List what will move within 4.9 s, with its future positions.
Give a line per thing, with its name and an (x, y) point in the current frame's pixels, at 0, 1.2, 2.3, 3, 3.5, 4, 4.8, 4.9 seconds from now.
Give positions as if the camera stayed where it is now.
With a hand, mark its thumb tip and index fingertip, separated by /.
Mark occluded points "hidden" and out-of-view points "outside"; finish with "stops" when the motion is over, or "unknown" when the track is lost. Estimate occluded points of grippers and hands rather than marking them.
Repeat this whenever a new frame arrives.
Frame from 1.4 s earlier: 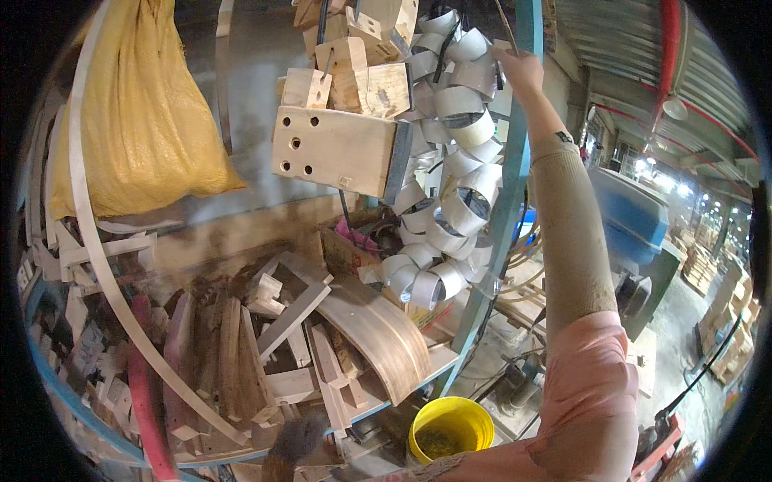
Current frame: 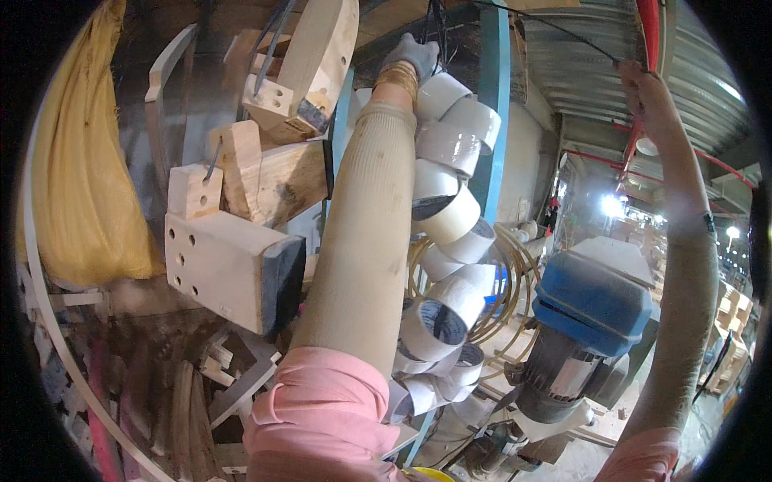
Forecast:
white tape rolls strung on a black cord: (449, 247) (445, 259) (427, 245) (419, 239) (422, 239) (426, 239) (436, 241) (438, 238)
thin metal knife: (644, 51) (594, 45) hidden hidden (504, 36) (503, 35) (503, 33) (523, 22)
left hand: (431, 46)/(412, 40) (414, 67)/(406, 72) (402, 61)/(394, 64) (413, 62)/(404, 65) (415, 51)/(409, 51) (411, 47)/(406, 47) (421, 42)/(416, 44) (422, 41)/(419, 44)
right hand: (621, 58)/(625, 72) (573, 41)/(576, 38) (483, 38)/(482, 48) (521, 6)/(517, 15) (480, 30)/(474, 41) (503, 4)/(512, 15) (487, 38)/(489, 55) (499, 19)/(499, 35)

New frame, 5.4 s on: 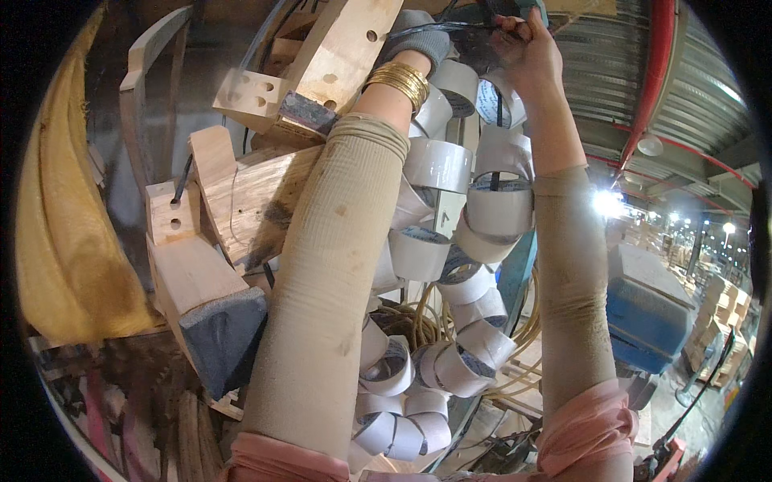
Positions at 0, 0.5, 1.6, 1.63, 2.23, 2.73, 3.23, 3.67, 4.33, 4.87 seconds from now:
white tape rolls strung on a black cord: (456, 259) (433, 254) (427, 253) (423, 254) (444, 259) (434, 267) (446, 262) (434, 273) (432, 265) (426, 259)
thin metal knife: hidden hidden (572, 101) (566, 105) (549, 68) (536, 46) (585, 73) hidden hidden hidden
left hand: (440, 29)/(427, 29) (418, 22)/(413, 26) (428, 27)/(424, 34) (427, 26)/(424, 34) (431, 27)/(425, 35) (433, 53)/(423, 53) (400, 37)/(394, 43) (407, 63)/(399, 62) (430, 74)/(422, 75) (435, 70)/(424, 74)
right hand: (542, 12)/(519, 20) (512, 67)/(505, 78) (554, 76)/(546, 95) (552, 88)/(542, 108) (600, 97)/(584, 100) (493, 42)/(472, 54) (548, 59)/(535, 57) (609, 64)/(591, 65) (579, 92)/(554, 87) (481, 23)/(478, 33)

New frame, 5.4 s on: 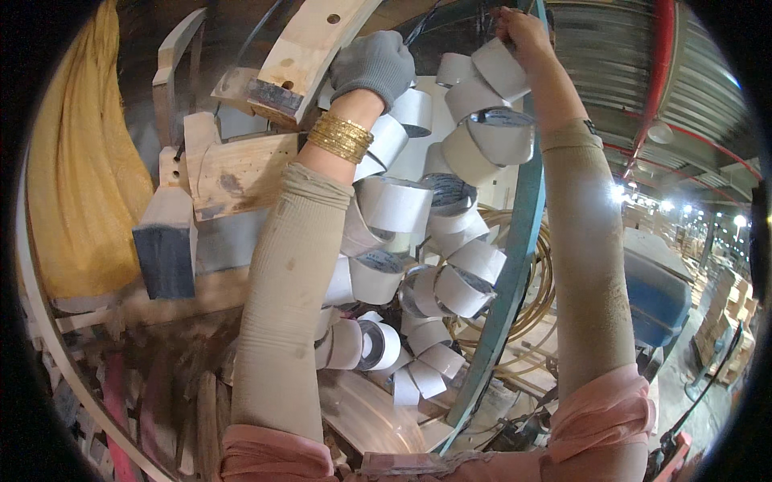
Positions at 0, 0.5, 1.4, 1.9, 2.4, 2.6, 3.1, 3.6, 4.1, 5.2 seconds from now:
white tape rolls strung on a black cord: (432, 223) (431, 213) (454, 351) outside hidden hidden hidden hidden hidden hidden
left hand: (403, 51)/(396, 53) (404, 10)/(396, 10) (415, 149)/(401, 137) (318, 335)/(296, 306) unknown
right hand: (501, 10)/(489, 13) outside unknown

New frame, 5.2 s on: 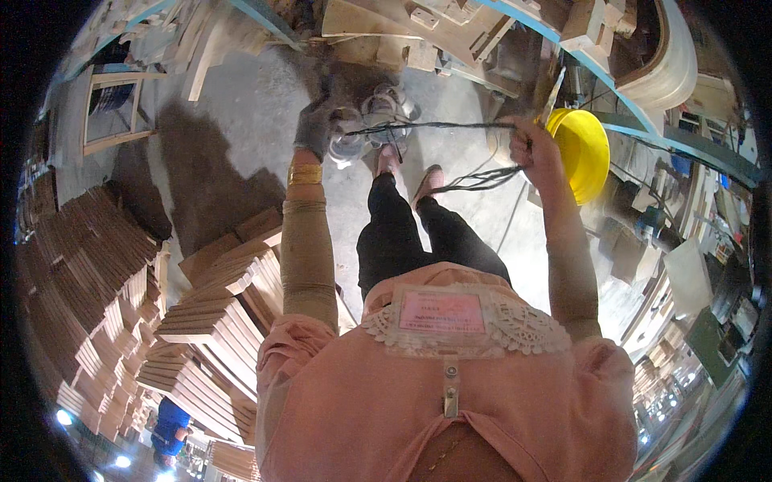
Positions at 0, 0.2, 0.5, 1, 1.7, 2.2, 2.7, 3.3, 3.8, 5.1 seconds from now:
white tape rolls strung on a black cord: (374, 124) (393, 122) (405, 123) (409, 105) (402, 88) (413, 86) (430, 90) (472, 136) (483, 212) (485, 248)
thin metal knife: (551, 99) (556, 81) (547, 68) (497, 75) (441, 60) (455, 53) (480, 89) (527, 154) hidden (538, 287)
left hand: (345, 107)/(344, 101) (388, 135)/(387, 125) (391, 121)/(390, 123) (380, 85)/(382, 86) (365, 74)/(367, 83) (397, 85)/(394, 83) (385, 119)/(386, 112) (450, 146)/(454, 133) (458, 210)/(461, 202) (467, 226)/(462, 225)
right hand: (520, 120)/(531, 138) (523, 89)/(532, 108) (518, 69)/(513, 81) (477, 81)/(460, 83) (416, 94)/(411, 97) (419, 89)/(417, 90) (442, 115)/(443, 126) (481, 163)/(478, 160) (487, 234)/(477, 227) (509, 276)/(493, 276)

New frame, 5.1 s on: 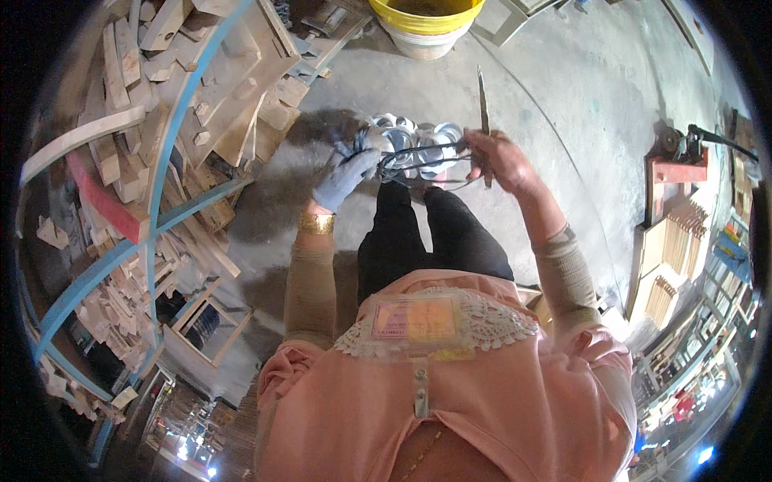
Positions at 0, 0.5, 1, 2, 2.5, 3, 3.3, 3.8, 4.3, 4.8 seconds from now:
white tape rolls strung on a black cord: (410, 147) (395, 140) (384, 136) (403, 120) (402, 119) (397, 102) (403, 89) (408, 90) (415, 102) (433, 106)
thin metal knife: (484, 111) (386, 112) (409, 102) (449, 160) (481, 96) (465, 114) (469, 131) stops
left hand: (374, 155)/(369, 161) (374, 146)/(372, 148) (360, 134)/(352, 137) (371, 135)/(368, 136) (346, 113)/(352, 119) (350, 123)/(350, 105) (347, 116)/(351, 98) (373, 95)/(373, 100) (374, 111)/(375, 117) (390, 90)/(379, 115)
right hand: (467, 136)/(458, 154) (388, 135)/(388, 154) (401, 125)/(403, 145) (435, 162)/(443, 178) (469, 102)/(465, 111) (440, 114)/(448, 99) (402, 105)/(401, 101) (388, 117)/(394, 122) (429, 192)/(428, 213) (413, 129)/(417, 126)

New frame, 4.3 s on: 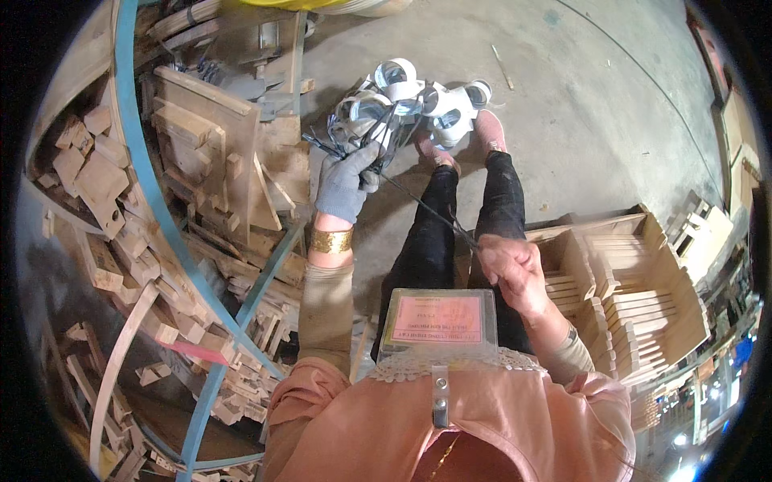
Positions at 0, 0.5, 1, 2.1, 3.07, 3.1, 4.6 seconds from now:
white tape rolls strung on a black cord: (408, 108) (434, 109) (443, 121) (430, 125) (411, 129) (411, 128) (426, 115)
left hand: (365, 145)/(371, 150) (355, 132)/(366, 173) (367, 141)/(385, 171) (311, 191)/(319, 189) (335, 187)/(349, 178) (334, 186)/(348, 178) (319, 163)/(343, 195)
right hand: (487, 253)/(494, 276) (426, 160)/(429, 149) (485, 241)/(487, 241) (628, 139)/(631, 146) (379, 215)/(392, 203) (381, 212)/(393, 201) (389, 166)/(369, 143)

